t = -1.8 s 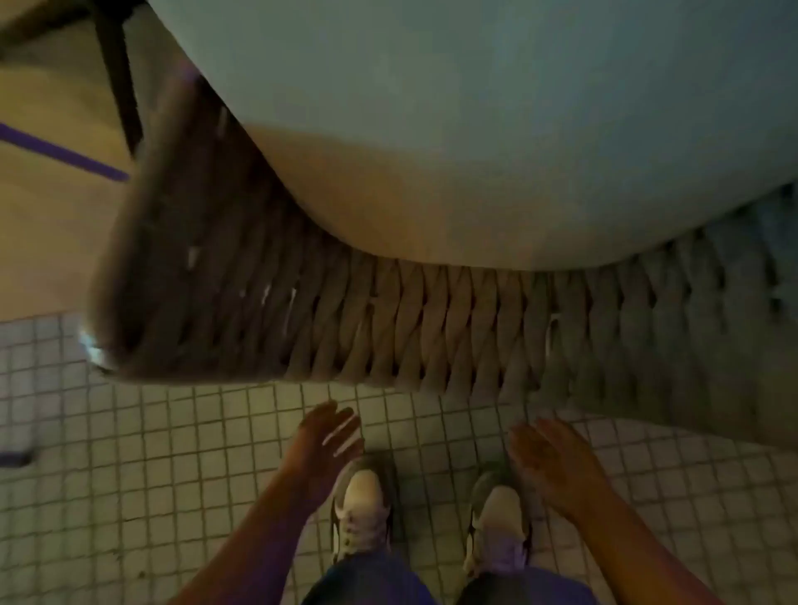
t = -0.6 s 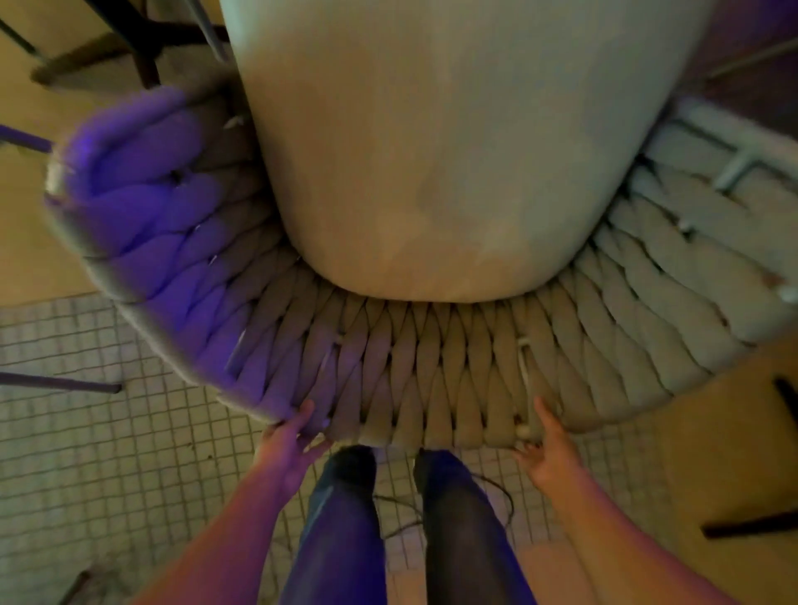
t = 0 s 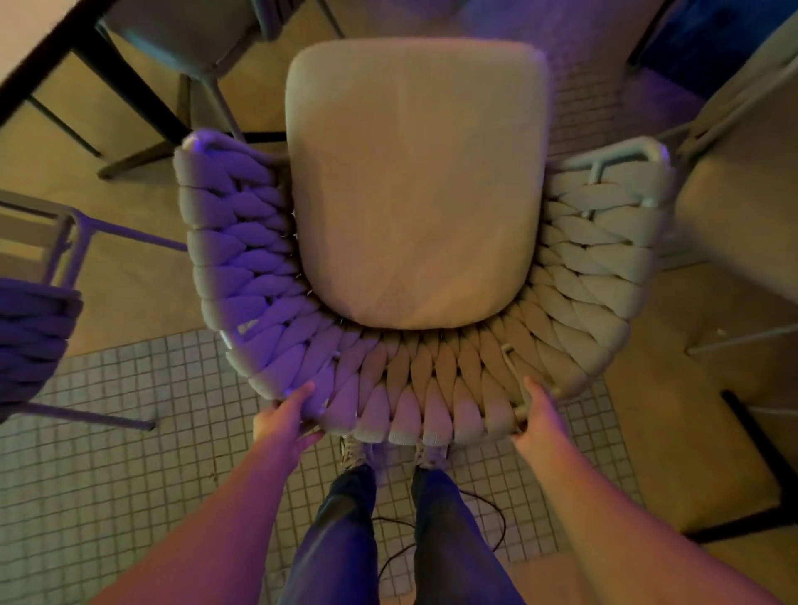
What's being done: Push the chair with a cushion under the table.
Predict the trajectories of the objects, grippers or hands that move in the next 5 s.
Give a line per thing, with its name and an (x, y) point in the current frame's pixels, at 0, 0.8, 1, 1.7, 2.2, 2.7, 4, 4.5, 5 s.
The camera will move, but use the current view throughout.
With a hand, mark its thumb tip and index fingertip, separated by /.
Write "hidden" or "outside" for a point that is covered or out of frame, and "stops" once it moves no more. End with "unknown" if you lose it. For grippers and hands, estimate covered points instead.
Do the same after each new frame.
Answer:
woven chair with seat cushion: (421, 250) (415, 153) (415, 133) (421, 123) (414, 127) (405, 117) (300, 128) (293, 127) (295, 133)
left hand: (314, 387)/(303, 394) (302, 218)/(285, 241) (397, 222)/(380, 199) (281, 143)/(259, 135) (259, 77)/(233, 82) (253, 110)/(228, 117) (190, 245)/(187, 268) (188, 244)/(184, 265) (187, 242)/(181, 260)
right hand: (524, 378)/(534, 392) (430, 263)/(450, 254) (431, 236)/(447, 230) (519, 155)/(538, 123) (574, 109)/(612, 102) (568, 116)/(599, 111) (400, 18)/(408, 1) (391, 7)/outside (392, 9)/outside

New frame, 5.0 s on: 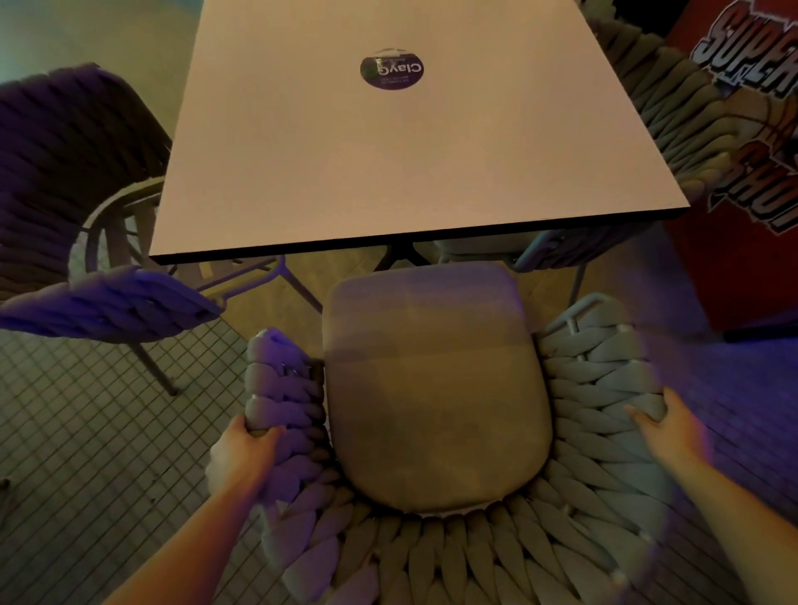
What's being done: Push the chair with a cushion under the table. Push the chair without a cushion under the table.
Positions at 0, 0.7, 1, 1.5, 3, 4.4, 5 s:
woven chair with seat cushion: (439, 430) (451, 428) (455, 430) (458, 432) (335, 368) stops
left hand: (281, 423)/(264, 428) (282, 425)/(258, 431) (288, 430)/(263, 437) (291, 432)/(267, 437) (228, 491)/(212, 484) outside outside
right hand: (623, 407)/(648, 396) (627, 408)/(648, 392) (629, 408)/(649, 396) (638, 413)/(663, 396) (488, 444)/(494, 423) outside outside

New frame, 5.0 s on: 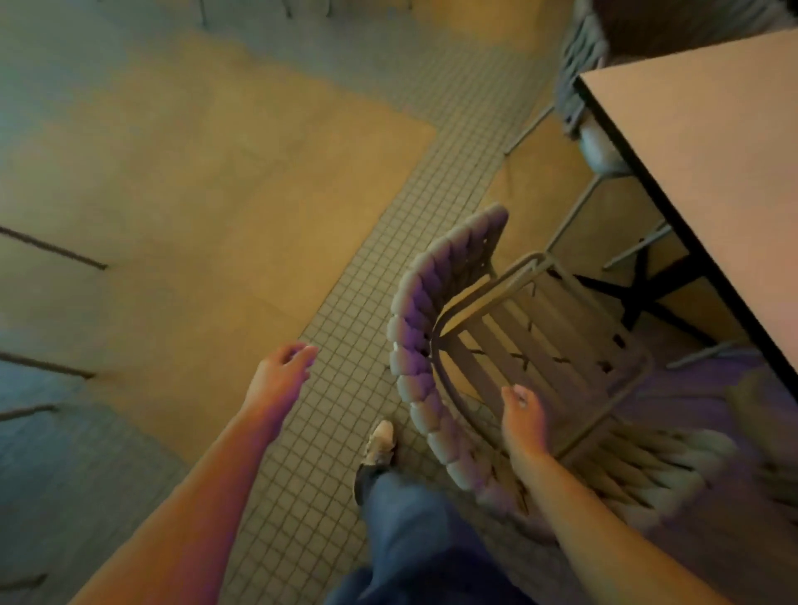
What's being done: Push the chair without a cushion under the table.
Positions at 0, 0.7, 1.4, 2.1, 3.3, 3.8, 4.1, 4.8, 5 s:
woven chair with bare slatted seat: (517, 374) (501, 373) (493, 365) (493, 333) (498, 324) (497, 328) (495, 329) stops
left hand: (311, 346)/(315, 350) (431, 250)/(425, 242) (457, 250)/(449, 239) (473, 203)/(467, 193) (491, 189)/(483, 180) stops
right hand: (507, 388)/(515, 385) (610, 466)/(637, 479) (609, 503)/(642, 523) (554, 446)/(575, 469) (566, 422)/(583, 445) stops

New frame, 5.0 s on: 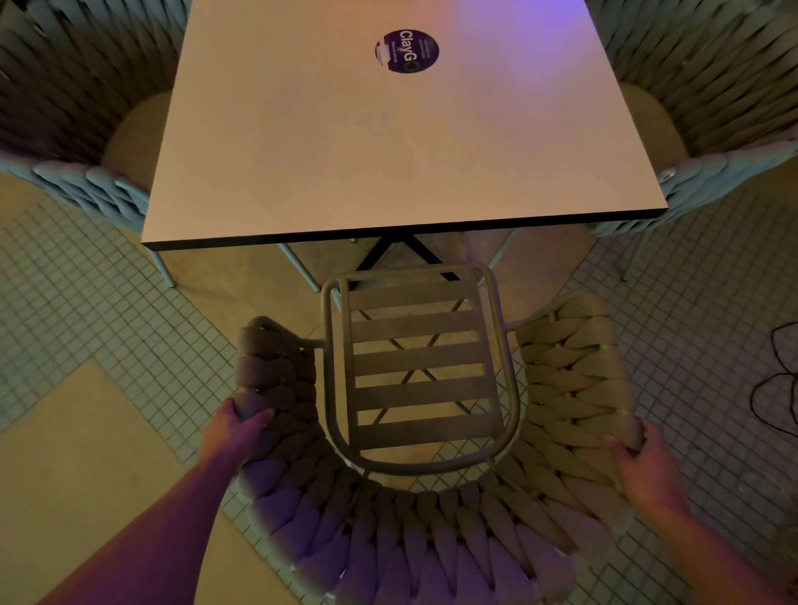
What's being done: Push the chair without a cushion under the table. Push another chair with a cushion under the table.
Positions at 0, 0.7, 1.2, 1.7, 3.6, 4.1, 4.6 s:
woven chair with bare slatted seat: (421, 409) (280, 315) stops
second woven chair with seat cushion: (115, 127) (115, 127) (115, 127) (115, 127) (115, 127) (115, 89) (116, 99)
left hand: (273, 411)/(249, 414) (236, 427)/(213, 418) outside outside outside outside (127, 6)/(139, 0)
right hand: (607, 435)/(629, 424) (521, 401)/(528, 393) (232, 372)/(252, 360) outside (10, 90)/(22, 113) (13, 145)/(29, 164) (16, 165)/(31, 182)

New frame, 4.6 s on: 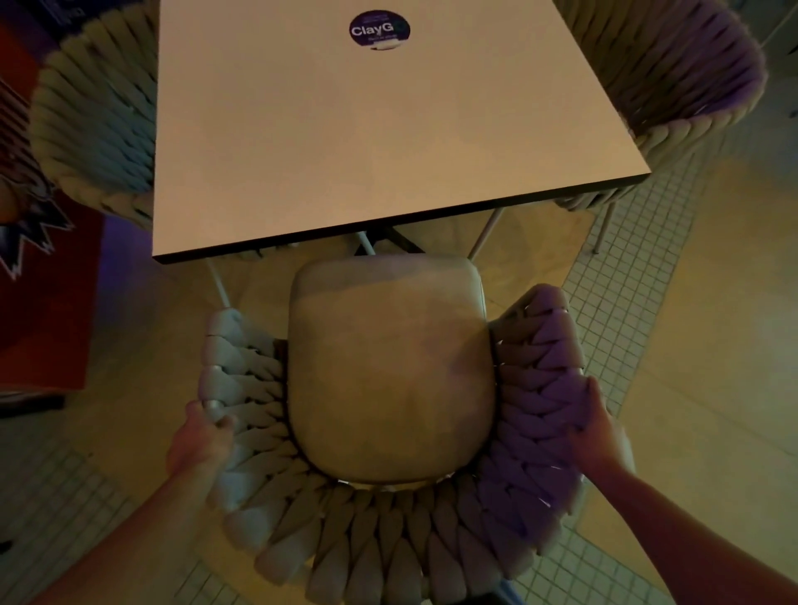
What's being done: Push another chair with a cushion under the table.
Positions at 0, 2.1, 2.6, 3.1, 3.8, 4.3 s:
second woven chair with seat cushion: (391, 405) (429, 399) (429, 393) (438, 393) stops
left hand: (233, 419)/(206, 418) (295, 430)/(270, 429) stops

